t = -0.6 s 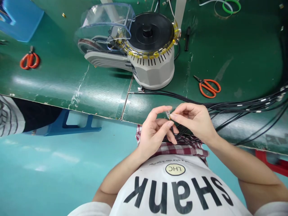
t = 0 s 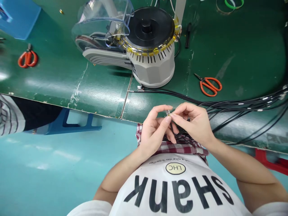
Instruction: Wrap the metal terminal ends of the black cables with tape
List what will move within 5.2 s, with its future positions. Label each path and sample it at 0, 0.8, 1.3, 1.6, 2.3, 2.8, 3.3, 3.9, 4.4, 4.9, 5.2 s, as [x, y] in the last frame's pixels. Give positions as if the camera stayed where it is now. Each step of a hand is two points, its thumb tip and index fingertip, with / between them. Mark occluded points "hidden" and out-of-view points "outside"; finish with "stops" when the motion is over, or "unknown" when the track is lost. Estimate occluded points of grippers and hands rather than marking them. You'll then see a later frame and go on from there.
left hand: [172, 118]/[171, 110] [176, 122]/[172, 110] [176, 123]/[172, 110] [176, 122]/[172, 110] [169, 118]/[171, 110] [168, 117]/[172, 110] [174, 123]/[166, 117] [170, 119]/[168, 124] [172, 123]/[168, 119] [169, 122]/[169, 124] [166, 118]/[169, 122]
right hand: [170, 115]/[174, 119] [173, 116]/[174, 119] [173, 116]/[175, 118] [173, 116]/[175, 118] [171, 116]/[175, 120] [174, 115]/[174, 119] [173, 116]/[172, 120] [170, 116]/[167, 116] [169, 118]/[167, 118] [169, 120]/[169, 120] [168, 112]/[166, 113]

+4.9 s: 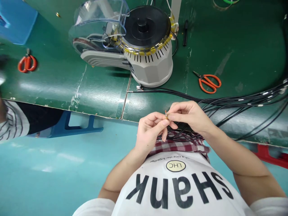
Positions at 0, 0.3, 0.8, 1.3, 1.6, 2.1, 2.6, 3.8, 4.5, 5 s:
black cable with metal terminal: [168, 126] [166, 123] [157, 126] [147, 126] [146, 121] [143, 112] stops
black cable with metal terminal: hidden hidden [163, 90] [164, 93] [160, 106] [172, 116] [168, 117] [170, 120] stops
piece of yellow tape: [167, 116] [164, 114] [153, 115] [143, 122] [143, 118] [142, 111] stops
left hand: [169, 120]/[168, 123] [166, 116]/[169, 120] [156, 117]/[155, 115] [146, 122]/[140, 113] [151, 107]/[158, 101] [177, 113]/[182, 118] [165, 107]/[175, 112] [170, 112]/[173, 117] [166, 113]/[168, 117] [168, 113]/[170, 116]
right hand: [169, 118]/[168, 118] [167, 110]/[166, 111] [168, 100]/[167, 98] [172, 97]/[173, 97] [179, 111]/[177, 110] [168, 102]/[171, 104] [162, 103]/[166, 107] [165, 104]/[169, 108] outside/[174, 14] outside/[178, 5]

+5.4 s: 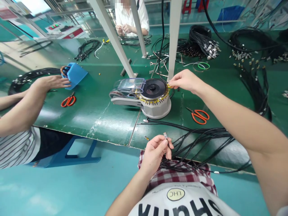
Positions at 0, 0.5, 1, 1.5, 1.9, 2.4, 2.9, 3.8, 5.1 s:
black cable with metal terminal: [168, 145] [166, 143] [169, 145] [169, 146] [169, 145] [169, 145] [170, 146] [172, 150] hidden
piece of yellow tape: [169, 85] [171, 133] [168, 138] [168, 139] [169, 139] [168, 138] [169, 139] [170, 143] hidden
left hand: [167, 140]/[168, 142] [166, 140]/[165, 129] [169, 141]/[169, 130] [170, 142]/[169, 131] [169, 141]/[170, 132] [167, 139]/[170, 133] [172, 144]/[167, 142] [173, 149]/[170, 149] [165, 148]/[165, 148]
right hand: [168, 85]/[170, 86] [171, 133]/[172, 134] [169, 138]/[172, 139] [170, 138]/[173, 140] [170, 139]/[173, 142] [171, 138]/[173, 141] [171, 138]/[172, 140] [170, 148]/[170, 144] [174, 125]/[174, 124]

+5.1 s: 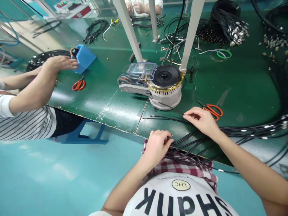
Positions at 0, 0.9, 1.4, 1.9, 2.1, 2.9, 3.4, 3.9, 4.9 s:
orange-handled scissors: [212, 110] [212, 110] [208, 107] [214, 109] [216, 109] [217, 136] [217, 137] [217, 139] [219, 145]
black cable with metal terminal: [176, 112] [185, 134] [185, 133] [178, 123] [183, 124] [188, 132] [189, 133] [189, 135] [190, 138]
left hand: [172, 140]/[172, 140] [191, 137]/[189, 141] [187, 132]/[191, 135] [182, 127]/[184, 122] [185, 127]/[188, 122] [193, 133]/[196, 135] [193, 134]/[196, 136] [193, 137]/[196, 137] [195, 140]/[197, 140]
right hand: [184, 118]/[184, 117] [189, 131]/[188, 132] [206, 113]/[204, 117] unknown

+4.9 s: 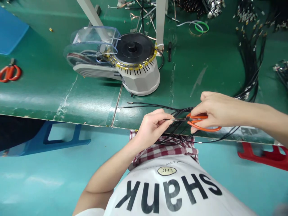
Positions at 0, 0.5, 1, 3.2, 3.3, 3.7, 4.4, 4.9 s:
orange-handled scissors: [197, 122] [195, 121] [188, 87] stops
black cable with metal terminal: [167, 120] [169, 118] [159, 112] [161, 114] [155, 113] [142, 112] [140, 112] [148, 110]
piece of yellow tape: hidden hidden hidden hidden hidden hidden [149, 36] [160, 66]
left hand: [173, 121]/[176, 121] [173, 120]/[174, 120] [164, 117]/[165, 115] [168, 119]/[165, 119] [163, 116]/[160, 116] [148, 112]/[149, 114] [145, 112]/[147, 115] [154, 114]/[152, 113]
right hand: [191, 127]/[207, 123] [191, 128]/[201, 124] [194, 89]/[193, 89] [171, 104]/[163, 104] [176, 102]/[169, 101] [159, 80]/[156, 85] [148, 33]/[153, 47] [160, 28]/[159, 37]

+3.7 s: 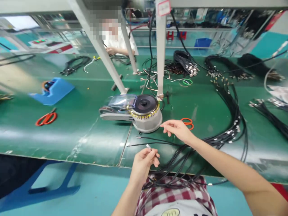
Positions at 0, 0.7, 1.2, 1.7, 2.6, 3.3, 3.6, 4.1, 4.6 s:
black cable with metal terminal: [152, 151] [150, 150] [156, 149] [167, 157] [170, 157] stops
piece of yellow tape: hidden [156, 99] [164, 117] [174, 139] [170, 151] stops
left hand: [157, 150]/[157, 152] [154, 151]/[155, 153] [162, 152]/[160, 151] [171, 156]/[165, 147] [174, 158]/[169, 147] [174, 157]/[168, 146] [174, 157]/[170, 147] [173, 156]/[169, 146] [173, 155]/[169, 146]
right hand: [164, 126]/[161, 128] [155, 99]/[158, 104] [163, 97]/[162, 100] [176, 141]/[174, 141] [170, 152]/[172, 153] [169, 152]/[171, 152] [170, 153]/[172, 153] [170, 151]/[172, 151] [169, 150]/[172, 153]

